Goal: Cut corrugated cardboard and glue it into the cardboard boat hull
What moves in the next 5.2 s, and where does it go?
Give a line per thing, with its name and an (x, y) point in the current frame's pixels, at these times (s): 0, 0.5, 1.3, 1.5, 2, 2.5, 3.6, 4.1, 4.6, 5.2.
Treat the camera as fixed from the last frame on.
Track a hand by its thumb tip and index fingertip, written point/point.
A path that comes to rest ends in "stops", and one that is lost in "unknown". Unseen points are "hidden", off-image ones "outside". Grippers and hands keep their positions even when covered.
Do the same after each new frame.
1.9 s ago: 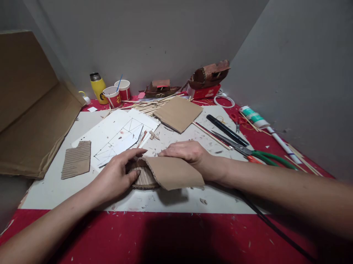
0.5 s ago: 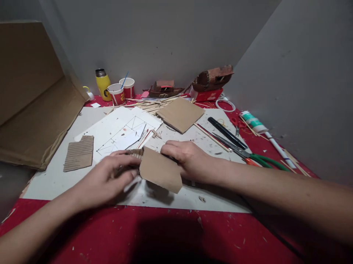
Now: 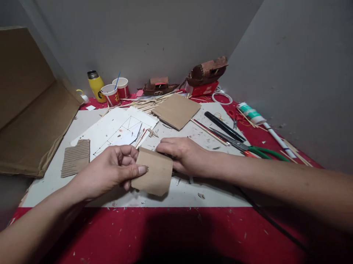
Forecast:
creased brown cardboard piece: (153, 171) (155, 159) (154, 160) (152, 163) (152, 166) (151, 168) (157, 172) (158, 171) (154, 170) (152, 168)
oval cardboard boat hull: (146, 165) (158, 173) (158, 173) (154, 174) (153, 177) (149, 177) (151, 184) (154, 184) (149, 183) (150, 179)
left hand: (149, 169)/(138, 170) (145, 157)/(139, 155) (143, 164)/(137, 167) (138, 171)/(134, 176) (137, 174)/(132, 180) (135, 179)/(139, 179) (143, 184)/(137, 187) (144, 185)/(139, 185) (137, 183)/(131, 176) (138, 182)/(135, 169)
right hand: (163, 158)/(162, 161) (164, 157)/(159, 159) (168, 158)/(162, 162) (165, 160)/(160, 163) (162, 161)/(157, 165) (164, 165)/(160, 168) (163, 168)/(156, 168) (168, 171)/(153, 166) (166, 169)/(157, 168) (162, 168)/(158, 166)

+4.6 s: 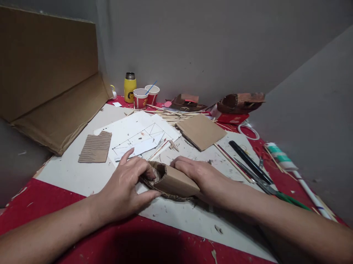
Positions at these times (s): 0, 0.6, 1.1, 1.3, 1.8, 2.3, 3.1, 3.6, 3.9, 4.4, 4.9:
creased brown cardboard piece: (175, 182) (174, 179) (173, 178) (172, 179) (178, 183) (177, 183) (177, 183) (180, 182) (177, 179) (180, 174) (187, 163)
oval cardboard boat hull: (169, 194) (171, 191) (172, 190) (172, 192) (176, 195) (169, 196) (168, 193) (168, 193) (169, 192) (166, 181) (166, 181)
left hand: (155, 189)/(152, 180) (156, 189)/(159, 175) (160, 189)/(163, 175) (159, 189)/(162, 176) (158, 191)/(157, 182) (147, 168)/(156, 159) (149, 172)/(159, 165) (156, 171)/(163, 171) (155, 168)/(158, 175) (161, 169)/(169, 172) (158, 168)/(168, 164)
right hand: (186, 185)/(177, 180) (182, 182)/(179, 179) (184, 178)/(179, 174) (186, 178)/(176, 167) (191, 182)/(173, 170) (183, 180)/(172, 177) (180, 181)/(170, 176) (181, 180)/(170, 177) (182, 175)/(174, 175) (187, 170)/(183, 171) (191, 173)/(192, 172)

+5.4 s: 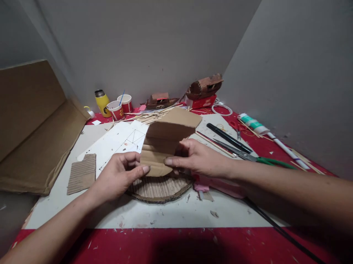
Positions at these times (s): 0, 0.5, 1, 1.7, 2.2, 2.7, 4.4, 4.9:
creased brown cardboard piece: (164, 143) (143, 153) (114, 137) (106, 146) (77, 165) (87, 177) (84, 190) (103, 193)
scissors with orange and green handles: (252, 158) (252, 158) (257, 155) (238, 183) (214, 220) (211, 251) outside (222, 263)
left hand: (153, 168)/(153, 169) (154, 172)/(157, 161) (143, 163)/(132, 169) (138, 164)/(139, 167) (122, 201)/(131, 156) (132, 223)/(132, 162) unknown
right hand: (163, 169)/(161, 164) (168, 175)/(172, 179) (271, 163)/(264, 159) unknown

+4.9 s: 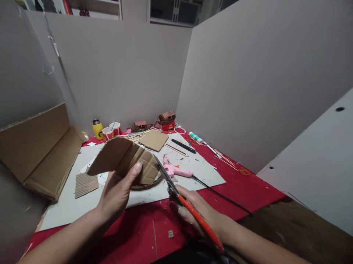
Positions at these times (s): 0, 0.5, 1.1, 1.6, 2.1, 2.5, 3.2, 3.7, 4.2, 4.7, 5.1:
creased brown cardboard piece: (126, 159) (127, 160) (131, 164) (133, 163) (119, 148) (123, 149) (133, 155) (136, 158) (139, 158) (141, 161) (143, 164)
scissors with orange and green handles: (179, 197) (178, 197) (177, 195) (179, 197) (185, 197) (190, 210) (185, 207) (187, 211) (184, 210) stops
left hand: (138, 164)/(134, 147) (140, 164)/(135, 149) (144, 168)/(141, 156) (146, 171)/(142, 156) (129, 153)/(134, 158) (134, 156)/(134, 149) (141, 162)/(139, 159) (144, 166)/(142, 160) (139, 162)/(140, 171) (142, 164)/(143, 175) (144, 167)/(145, 177)
right hand: (173, 210)/(172, 206) (173, 205)/(178, 209) (172, 205)/(178, 208) (173, 205)/(183, 212) (188, 210)/(186, 213) (196, 226)/(176, 208) (187, 218)/(196, 221) (191, 224)/(203, 225) (190, 219)/(203, 229) (193, 225)/(209, 228) (191, 221)/(207, 229)

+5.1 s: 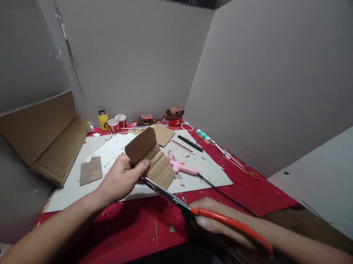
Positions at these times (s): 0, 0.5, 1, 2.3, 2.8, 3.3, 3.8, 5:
creased brown cardboard piece: (150, 157) (142, 148) (144, 151) (146, 191) (140, 189) (124, 183) (122, 181) (124, 205)
scissors with orange and green handles: (191, 210) (201, 254) (217, 182) (166, 148) (173, 146) (161, 161) (154, 172) (166, 183)
left hand: (151, 161)/(151, 170) (145, 152)/(147, 154) (152, 156)/(148, 153) (136, 149)/(144, 153) (145, 166)/(143, 163) (122, 158)/(124, 147) (120, 157)/(122, 145) (131, 158)/(127, 160)
right hand: (200, 220)/(214, 229) outside/(225, 251) (216, 192)/(207, 201) (161, 169)/(162, 157) (163, 153)/(162, 153) (161, 167)/(150, 170) (153, 181)/(152, 184) (164, 193)/(172, 201)

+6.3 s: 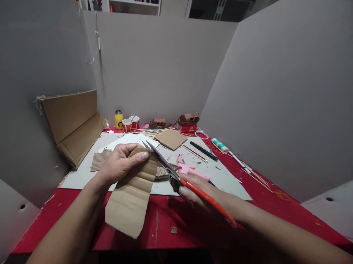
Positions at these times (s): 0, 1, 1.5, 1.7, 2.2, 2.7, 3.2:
creased brown cardboard piece: (134, 191) (144, 199) (154, 191) (155, 185) (149, 183) (150, 188) (148, 192)
scissors with orange and green handles: (179, 180) (205, 189) (191, 155) (193, 153) (195, 180) (193, 184) (195, 190)
left hand: (150, 155)/(148, 159) (154, 157)/(154, 165) (164, 166)/(168, 162) (163, 164)/(166, 162) (158, 159)/(161, 155) (159, 162)/(162, 156) (159, 161)/(164, 157)
right hand: (175, 189)/(182, 195) (192, 195)/(202, 202) (169, 170)/(179, 166) (172, 167)/(181, 164) (194, 192)/(192, 195) (191, 199)/(194, 202) (197, 202)/(200, 209)

